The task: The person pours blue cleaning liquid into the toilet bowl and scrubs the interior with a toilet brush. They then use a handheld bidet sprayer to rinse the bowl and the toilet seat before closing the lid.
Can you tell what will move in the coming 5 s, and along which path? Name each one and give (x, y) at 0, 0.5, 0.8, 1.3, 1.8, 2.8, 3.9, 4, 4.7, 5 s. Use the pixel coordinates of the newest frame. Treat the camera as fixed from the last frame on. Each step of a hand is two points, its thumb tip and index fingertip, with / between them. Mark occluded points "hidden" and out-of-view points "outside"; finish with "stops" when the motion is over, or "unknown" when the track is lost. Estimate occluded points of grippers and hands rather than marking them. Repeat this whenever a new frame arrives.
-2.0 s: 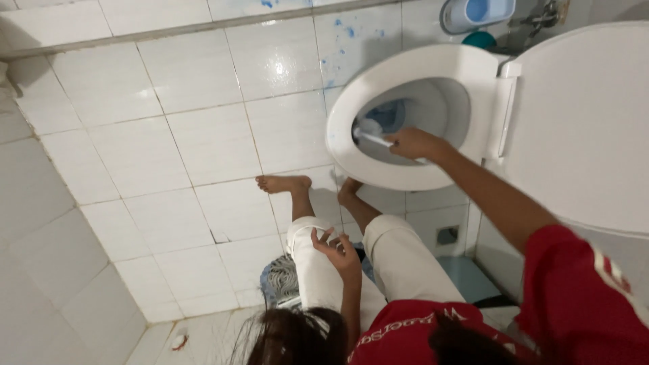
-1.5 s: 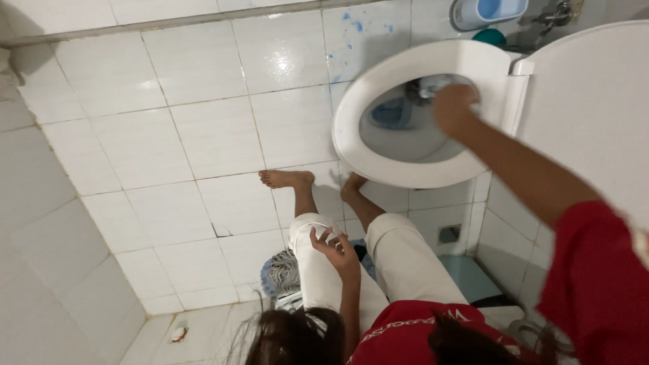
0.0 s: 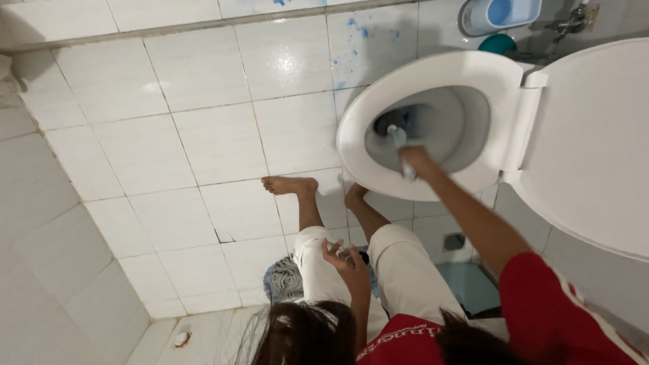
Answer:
toilet brush with dark bristles: (401, 145) (407, 144) (401, 148) (416, 138) (429, 155) (459, 107) (408, 143) (385, 163) (444, 172) (426, 153)
left hand: (349, 247)/(327, 239) (355, 250)/(331, 241) (351, 251)/(328, 243) (347, 255)/(324, 247) (344, 254)/(320, 246) (340, 253)/(314, 245) (347, 257)/(324, 247) stops
right hand: (401, 153)/(398, 164) (406, 148)/(407, 156) (401, 167)/(403, 164) (439, 162)/(424, 142) (434, 175)/(436, 183) (469, 139)/(468, 133) (408, 158)/(412, 149) (380, 176)/(382, 164) (463, 196)/(453, 176) (432, 170)/(434, 175)

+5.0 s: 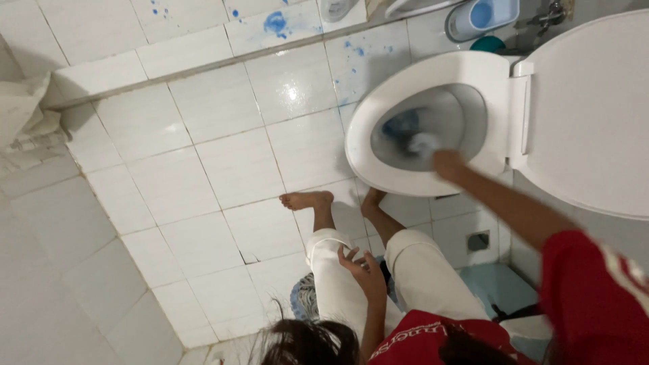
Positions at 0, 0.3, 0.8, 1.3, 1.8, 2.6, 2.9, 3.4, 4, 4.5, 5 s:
toilet brush with dark bristles: (430, 151) (413, 142) (416, 146) (439, 163) (405, 157) (467, 135) (434, 148) (484, 177) (426, 194) (404, 197) (422, 178)
left hand: (364, 253)/(342, 246) (367, 252)/(345, 246) (371, 255)/(348, 246) (376, 254)/(351, 245) (377, 255)/(355, 246) (371, 250)/(347, 241) (375, 242)/(347, 230) (463, 141)/(451, 120) outside outside outside
right hand: (438, 167)/(441, 171) (410, 147)/(413, 137) (412, 155)/(413, 154) (447, 167)/(448, 159) (418, 171)/(415, 175) (468, 159)/(469, 157) (436, 166)/(441, 162) (470, 207)/(466, 210) (416, 208)/(402, 219) (388, 210)/(373, 218) (405, 196)/(389, 203)

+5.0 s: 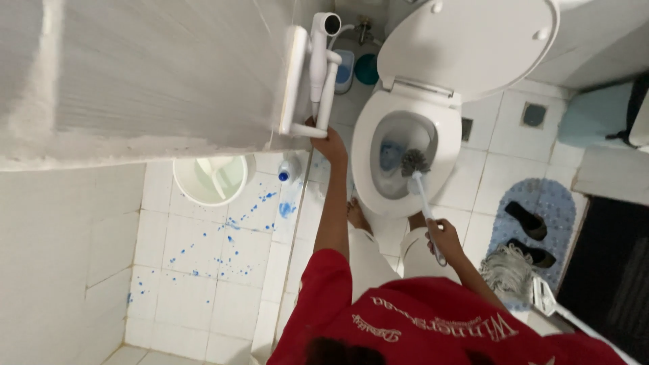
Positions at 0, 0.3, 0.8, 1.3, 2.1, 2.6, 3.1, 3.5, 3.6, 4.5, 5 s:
toilet brush with dark bristles: (424, 200) (424, 202) (416, 203) (412, 211) (411, 213) (421, 212) (410, 212) (418, 223) (416, 228) (395, 229) (393, 226)
white handheld bidet sprayer: (319, 56) (316, 50) (326, 33) (325, 60) (312, 120) (313, 95) (370, 159) (400, 211) (409, 227) (411, 305) (386, 225)
left hand: (320, 122)/(315, 115) (315, 115)/(308, 104) (315, 95)/(318, 76) (302, 105)/(301, 96) (320, 143)/(317, 137) (322, 125)/(332, 127) (381, 170)/(367, 155) (403, 216)/(400, 207) (410, 237)/(412, 221) (399, 306)/(401, 301) (387, 234)/(377, 231)
right hand: (428, 220)/(431, 225) (429, 222)/(432, 228) (421, 222)/(425, 228) (418, 228)/(423, 234) (416, 229)/(418, 235) (424, 227)/(423, 235) (414, 224)/(409, 231) (428, 236)/(416, 240) (424, 244)/(415, 247) (389, 275)/(386, 262) (390, 240)/(388, 243)

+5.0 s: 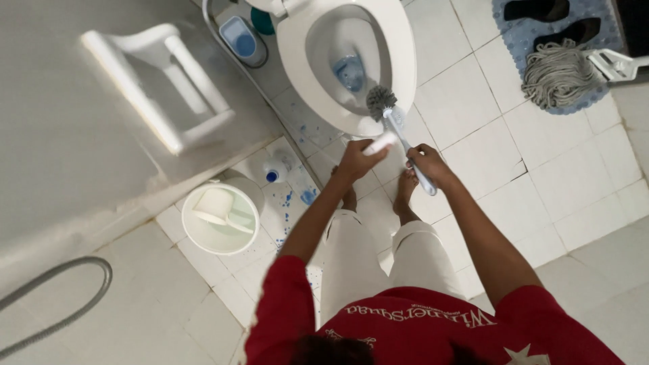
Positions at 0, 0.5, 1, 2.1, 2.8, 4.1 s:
toilet brush with dark bristles: (400, 136) (392, 115) (392, 112) (404, 124) (437, 129) (492, 135)
white handheld bidet sprayer: (377, 146) (377, 137) (364, 149) (355, 187) (360, 139) (331, 112)
left hand: (392, 151)/(382, 156) (383, 141)/(374, 148) (371, 150)/(363, 155) (361, 187)/(355, 190) (370, 135)/(369, 150) (344, 108)/(348, 117)
right hand: (406, 152)/(409, 154) (394, 132)/(395, 137) (396, 133)/(400, 134) (411, 154)/(418, 146) (447, 153)/(452, 147) (497, 158)/(496, 152)

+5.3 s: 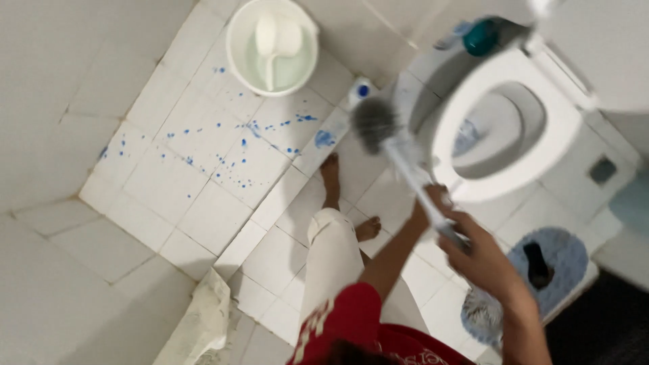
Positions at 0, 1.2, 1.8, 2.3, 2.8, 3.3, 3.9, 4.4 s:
toilet brush with dark bristles: (411, 174) (344, 68) (338, 68) stops
white handheld bidet sprayer: (438, 195) (421, 178) (433, 186) (479, 190) (552, 184) (498, 193) (456, 218) (445, 205)
left hand: (439, 183)/(440, 187) (421, 182)/(420, 175) (445, 189)/(440, 174) (511, 214)/(477, 174) (563, 172)/(517, 150) (477, 192)/(444, 209) (466, 212)/(428, 215) (441, 203)/(412, 212)
right hand: (438, 236)/(436, 215) (353, 66)/(349, 54) (424, 203)/(423, 199) (447, 215)/(486, 189) (547, 189)/(540, 175) (518, 196)/(480, 184) (474, 205)/(448, 206) (459, 193)/(441, 199)

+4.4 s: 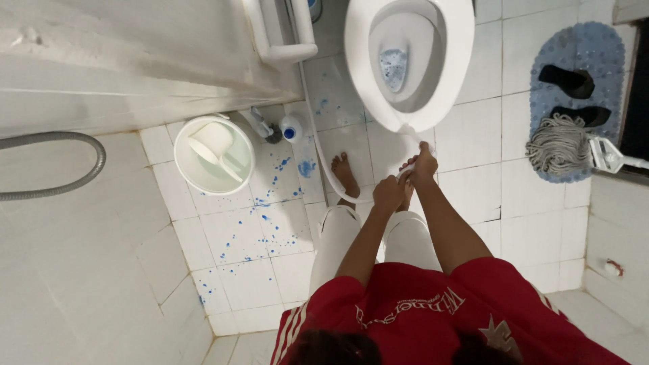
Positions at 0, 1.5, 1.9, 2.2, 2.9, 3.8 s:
white handheld bidet sprayer: (417, 162) (451, 108) (412, 104) (423, 140) (498, 102) (425, 176)
left hand: (409, 171)/(399, 189) (417, 141)/(424, 156) (395, 146)/(408, 152) (393, 161)/(401, 166) outside outside
right hand: (419, 141)/(412, 156) (442, 96)/(430, 116) (401, 96)/(396, 121) (414, 127)/(406, 149) (480, 84)/(470, 122) (423, 166)/(432, 173)

